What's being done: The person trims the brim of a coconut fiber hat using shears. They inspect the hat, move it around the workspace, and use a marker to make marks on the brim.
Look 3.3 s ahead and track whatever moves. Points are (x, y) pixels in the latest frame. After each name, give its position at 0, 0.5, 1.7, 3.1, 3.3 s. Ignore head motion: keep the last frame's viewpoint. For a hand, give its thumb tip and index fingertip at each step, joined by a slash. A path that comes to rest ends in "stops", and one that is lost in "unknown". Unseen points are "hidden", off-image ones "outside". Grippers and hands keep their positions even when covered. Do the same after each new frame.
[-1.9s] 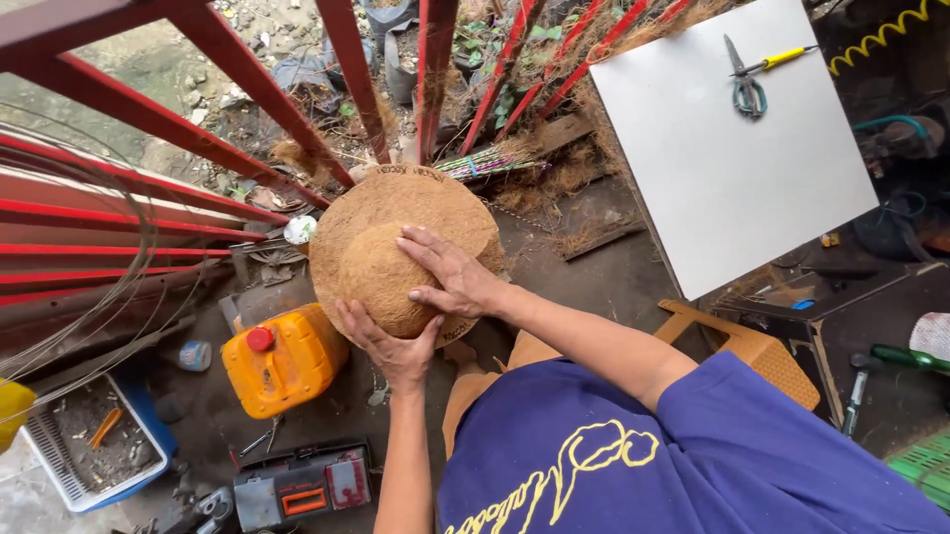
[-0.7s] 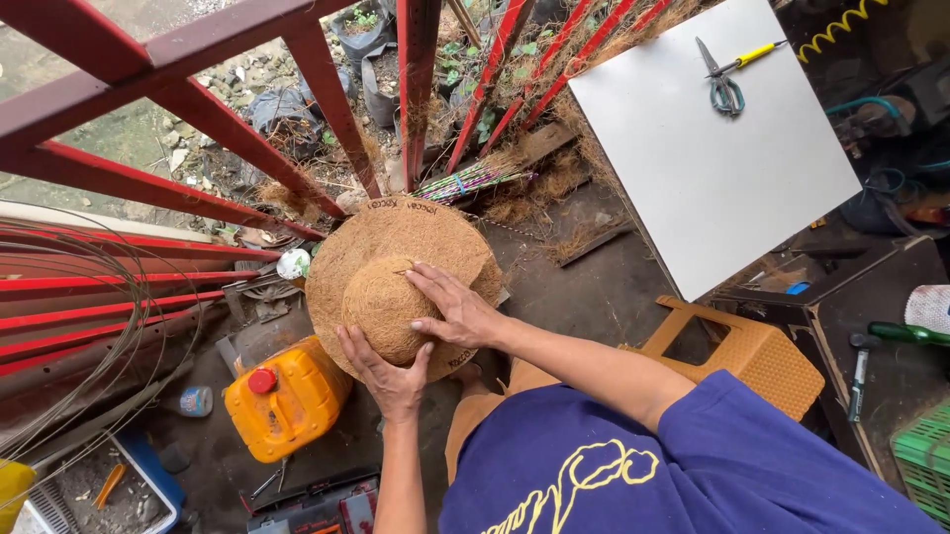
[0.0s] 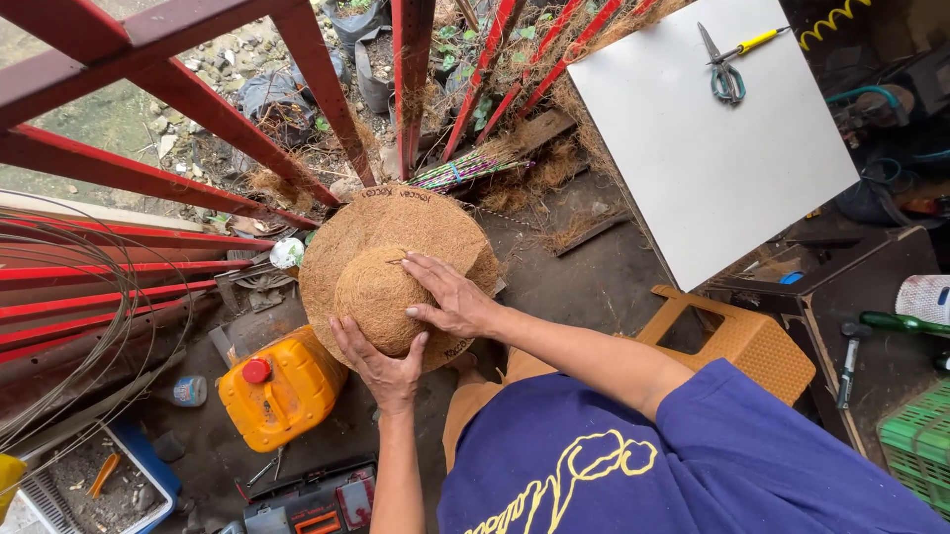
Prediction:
left hand: (427, 331)/(348, 316) (429, 332)/(349, 317) (567, 392)/(560, 327) (598, 434)/(587, 407) (651, 447)/(652, 426)
right hand: (408, 314)/(401, 263) (409, 314)/(404, 264) (501, 317)/(485, 296) outside outside

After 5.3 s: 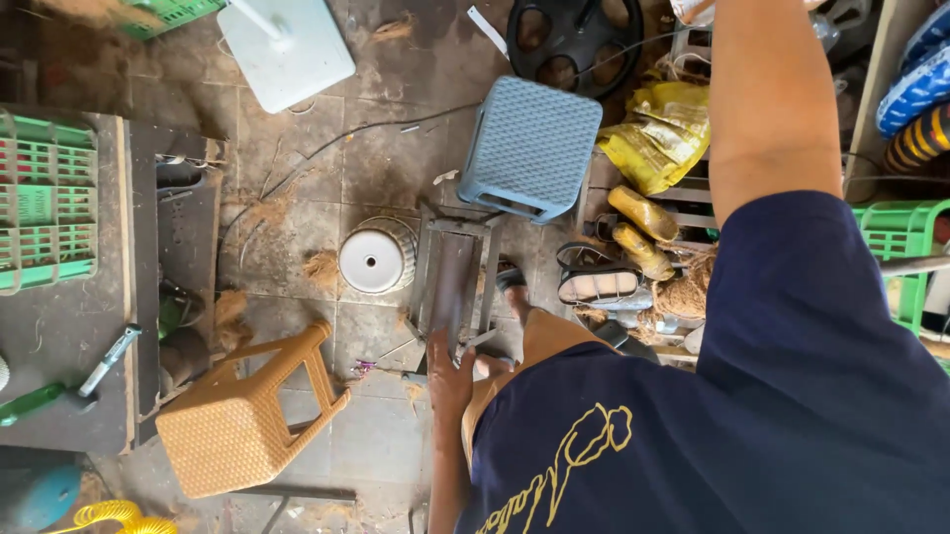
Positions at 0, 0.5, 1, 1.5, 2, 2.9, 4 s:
coconut fiber cap: hidden hidden (530, 134) (377, 306) (307, 458) (338, 470) outside
left hand: (470, 351)/(444, 330) (451, 319)/(423, 295) (478, 285)/(432, 213) (423, 348)/(403, 331) (298, 487)/(291, 488) (296, 530)/(267, 513) outside

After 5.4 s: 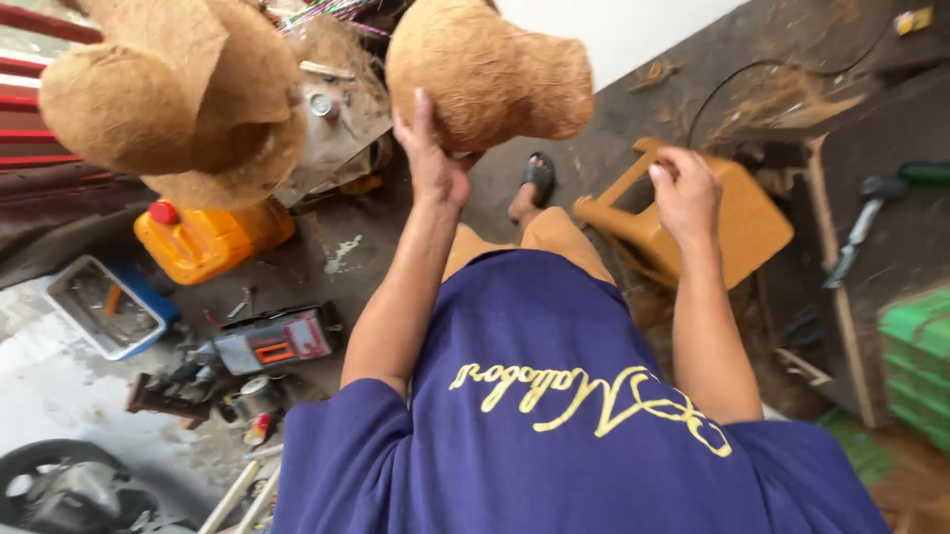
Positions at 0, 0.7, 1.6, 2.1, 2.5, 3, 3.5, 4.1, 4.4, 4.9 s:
coconut fiber cap: (478, 77) outside outside outside outside outside outside outside outside outside
left hand: (418, 91)/(389, 91) outside/(386, 16) outside outside outside/(480, 5) outside/(489, 27) outside/(482, 12) outside/(472, 13) outside/(464, 10) outside
right hand: (655, 163)/(655, 147) outside outside outside unknown

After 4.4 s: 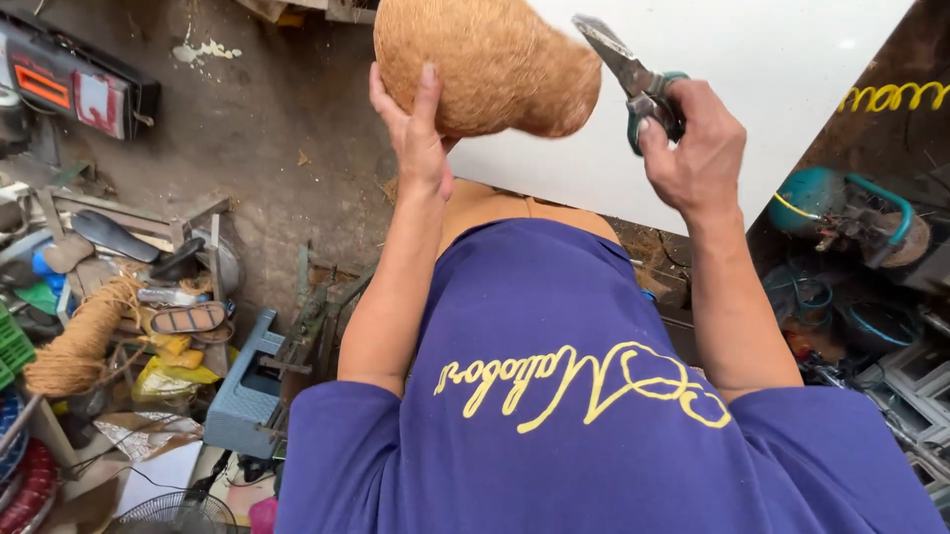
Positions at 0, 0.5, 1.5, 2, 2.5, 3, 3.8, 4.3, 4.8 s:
coconut fiber cap: (482, 62) (490, 67) (482, 79) (484, 94) (488, 101) (505, 101) (495, 97) (495, 101) (481, 103)
teal-handled shears: (638, 86) (573, 103) (636, 126) (584, 133) (587, 133) (618, 136) (655, 135) (663, 138) (646, 138)
left hand: (430, 72)/(374, 62) (453, 77)/(376, 49) (430, 94)/(363, 66) (448, 106)/(361, 67) (453, 108)/(366, 65) (439, 106)/(379, 67) (393, 108)/(382, 70) (388, 108)/(394, 70) (371, 96)/(374, 43)
right hand: (653, 121)/(664, 98) (569, 143)/(603, 118) (625, 138)/(639, 132) (591, 163)/(613, 135) (597, 158)/(619, 138) (613, 154)/(628, 148) (647, 155)/(659, 146) (655, 166)/(664, 160) (640, 167)/(652, 160)

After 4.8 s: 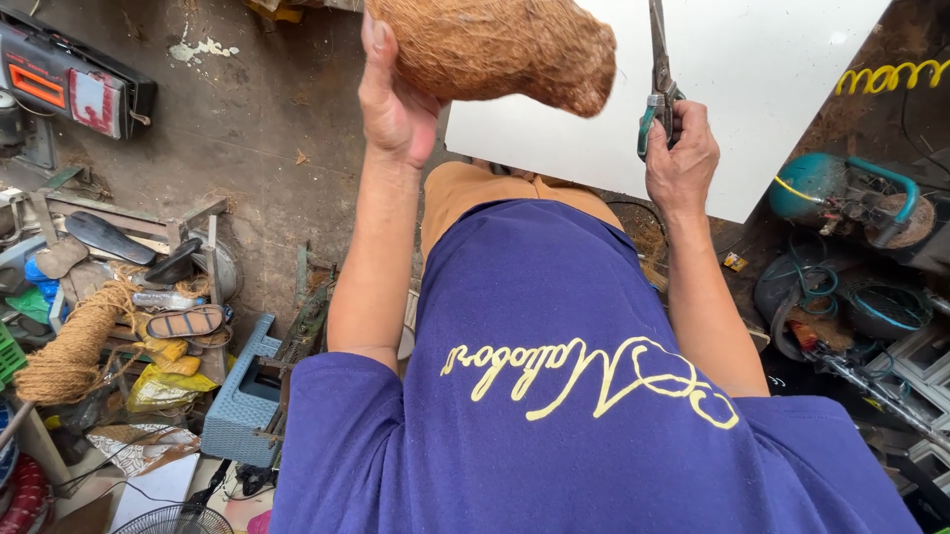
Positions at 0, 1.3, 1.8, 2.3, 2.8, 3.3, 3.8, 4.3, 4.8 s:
coconut fiber cap: (493, 47) outside (502, 69) (520, 96) (526, 99) (519, 101) (520, 126) (532, 137) (530, 122)
teal-handled shears: (662, 86) (664, 135) (657, 85) stops
left hand: (380, 33)/outside outside (440, 28)/outside (449, 18)/outside (412, 40)/(401, 4) (467, 74)/(456, 42) (457, 87)/(453, 66) (470, 96)/(461, 62) (476, 88)/(461, 35)
right hand: (655, 121)/(666, 115) (660, 160)/(678, 169) (652, 116)/(664, 109) (585, 62)/(596, 36) (574, 86)/(569, 62) (573, 80)/(569, 54) (588, 135)/(597, 97) (597, 142)/(620, 100) (579, 132)/(614, 85)

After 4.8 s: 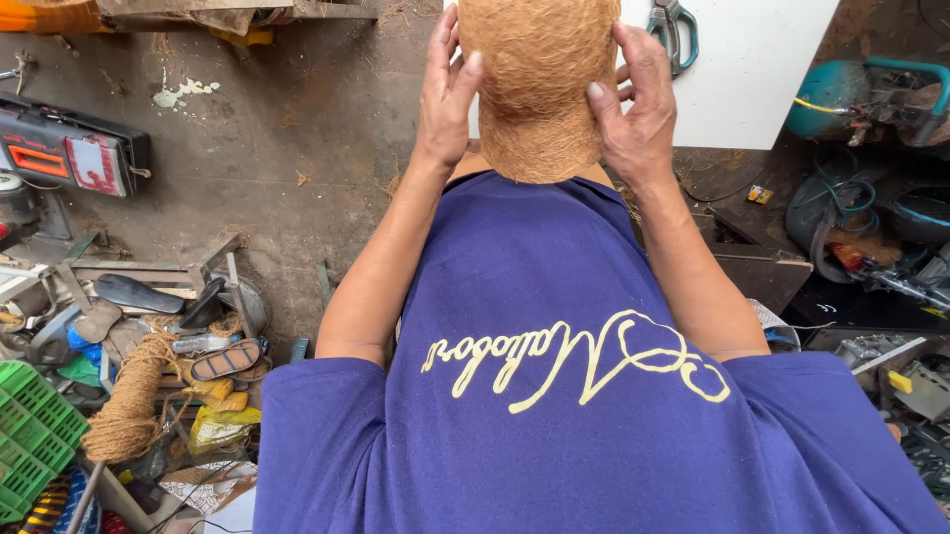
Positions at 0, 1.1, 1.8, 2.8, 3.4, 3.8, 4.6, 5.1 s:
coconut fiber cap: (540, 82) (542, 61) (515, 57) outside outside stops
left hand: (475, 59)/(448, 7) (517, 37)/outside (515, 27)/outside (627, 23)/outside (697, 257)/(698, 255) (893, 520)/(872, 504) (810, 345)/(803, 332) (759, 296)/(744, 280)
right hand: (593, 81)/(623, 22) (569, 88)/(581, 68) (550, 131)/(557, 105) (663, 188)/(666, 174) (612, 260)/(615, 257) (634, 315)/(636, 313) unknown

